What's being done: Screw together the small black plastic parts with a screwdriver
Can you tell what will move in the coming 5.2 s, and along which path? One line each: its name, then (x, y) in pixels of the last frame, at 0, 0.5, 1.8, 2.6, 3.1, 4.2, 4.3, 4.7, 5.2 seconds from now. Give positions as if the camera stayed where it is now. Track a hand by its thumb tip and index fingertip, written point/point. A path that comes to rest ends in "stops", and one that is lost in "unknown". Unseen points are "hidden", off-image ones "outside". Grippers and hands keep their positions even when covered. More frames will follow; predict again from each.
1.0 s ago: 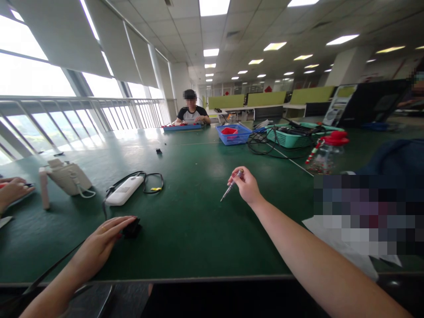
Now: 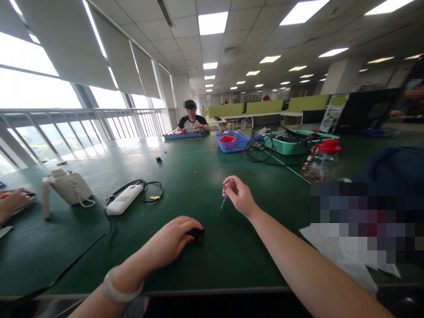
slim silver screwdriver: (227, 195) (231, 181) (228, 185) (222, 205) (229, 198) (224, 204) (224, 204) (226, 201) (228, 194)
black plastic housing: (196, 234) (217, 199) (216, 198) stops
left hand: (190, 234)/(202, 227) (216, 198)/(222, 193) (215, 200)/(218, 190) (216, 201)/(218, 194) stops
right hand: (223, 187)/(224, 185) (226, 183)/(225, 178) (227, 179)/(233, 182) (211, 205)/(219, 208) (220, 194)/(221, 199) (213, 202)/(221, 208) (213, 202)/(221, 208) (216, 198)/(222, 205) (221, 190)/(223, 198)

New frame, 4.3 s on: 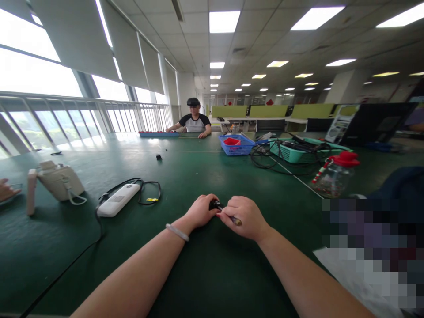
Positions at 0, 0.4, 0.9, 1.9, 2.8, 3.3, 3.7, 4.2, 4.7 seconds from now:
slim silver screwdriver: (231, 216) (232, 213) (235, 205) (229, 212) (241, 195) (234, 203) (238, 202) (233, 208) (227, 212)
right hand: (219, 213)/(226, 220) (221, 209)/(228, 217) (227, 199)/(228, 208) (219, 209)/(223, 217) (236, 189)/(236, 197) (227, 197)/(229, 206) (229, 196)/(232, 208) (224, 203)/(228, 213) (218, 209)/(220, 216)

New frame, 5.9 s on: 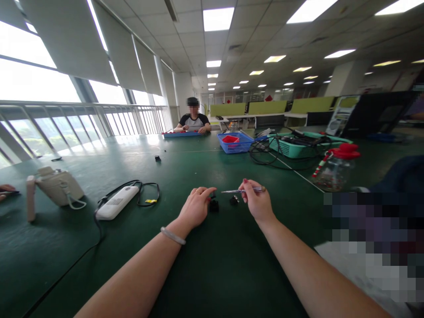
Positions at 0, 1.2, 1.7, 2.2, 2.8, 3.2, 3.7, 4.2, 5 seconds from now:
black plastic housing: (213, 206) (223, 208) (218, 221) (152, 261) (127, 257) stops
small black plastic insert: (213, 195) hidden hidden hidden (120, 238) (112, 249) (115, 248) (121, 252) (121, 248)
left hand: (207, 199)/(216, 189) (227, 211)/(229, 202) (221, 224)/(227, 217) (151, 264)/(165, 259) (117, 243)/(126, 226) (108, 249)/(120, 237) (115, 248)/(125, 238) (120, 252)/(131, 239) (127, 245)/(123, 242)
right hand: (243, 181)/(240, 194) (249, 179)/(246, 193) (252, 179)/(247, 192) (248, 181)/(244, 194) (247, 181)/(243, 194) (246, 181)/(242, 194) (244, 182)/(241, 195) stops

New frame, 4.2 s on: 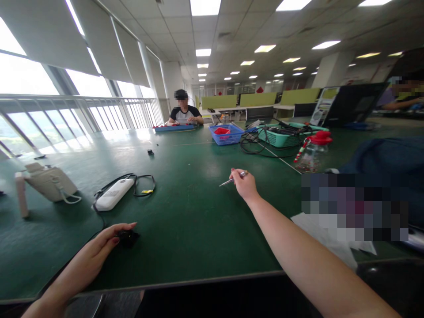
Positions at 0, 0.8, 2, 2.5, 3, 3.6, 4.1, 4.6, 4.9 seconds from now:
black plastic housing: (130, 239) (130, 239) (129, 244) (131, 241) (123, 245) (126, 242) (126, 244) (199, 219) (214, 189)
left hand: (122, 235)/(131, 224) (128, 229)/(124, 228) (113, 238)/(116, 227) (129, 246)/(134, 231) (119, 248)/(130, 231) (124, 246)/(131, 229) (125, 247)/(134, 230) (195, 219)/(203, 210) (215, 192)/(217, 188)

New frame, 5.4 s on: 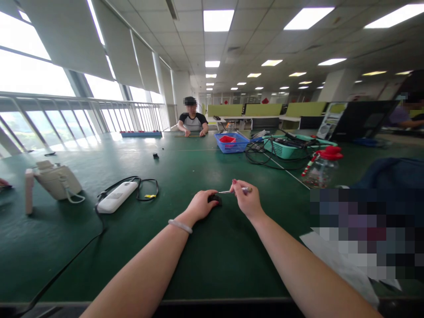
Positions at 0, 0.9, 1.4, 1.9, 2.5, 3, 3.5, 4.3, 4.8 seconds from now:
slim silver screwdriver: (233, 192) (223, 209) (217, 219) (216, 221) (214, 220) (214, 221) (211, 229) (218, 211) (222, 208)
right hand: (233, 182)/(232, 195) (214, 204)/(219, 211) (207, 215)/(214, 216) (207, 215)/(214, 216) (206, 215)/(211, 216) (205, 217)/(212, 217) (201, 225)/(209, 221) (209, 207)/(215, 211) (213, 203)/(219, 208)

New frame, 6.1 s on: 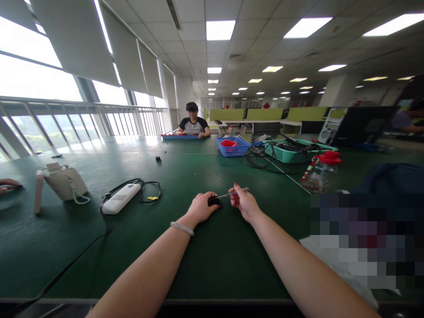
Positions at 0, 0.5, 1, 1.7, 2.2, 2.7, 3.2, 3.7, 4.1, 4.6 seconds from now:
slim silver screwdriver: (233, 193) (237, 193) (235, 195) (232, 198) (227, 200) (224, 202) (231, 196) (247, 187) (241, 190) (242, 191)
black plastic housing: (214, 201) (215, 203) (215, 203) (214, 202) (214, 203) (212, 203) (215, 203) (215, 204) (215, 204) (221, 209)
left hand: (217, 207)/(216, 195) (216, 207)/(217, 194) (215, 208)/(218, 198) (215, 209)/(218, 198) (216, 209)/(218, 197) (216, 209)/(217, 198) (217, 209)/(219, 197) (202, 196)/(206, 189) (211, 199)/(207, 197) (227, 215)/(226, 202)

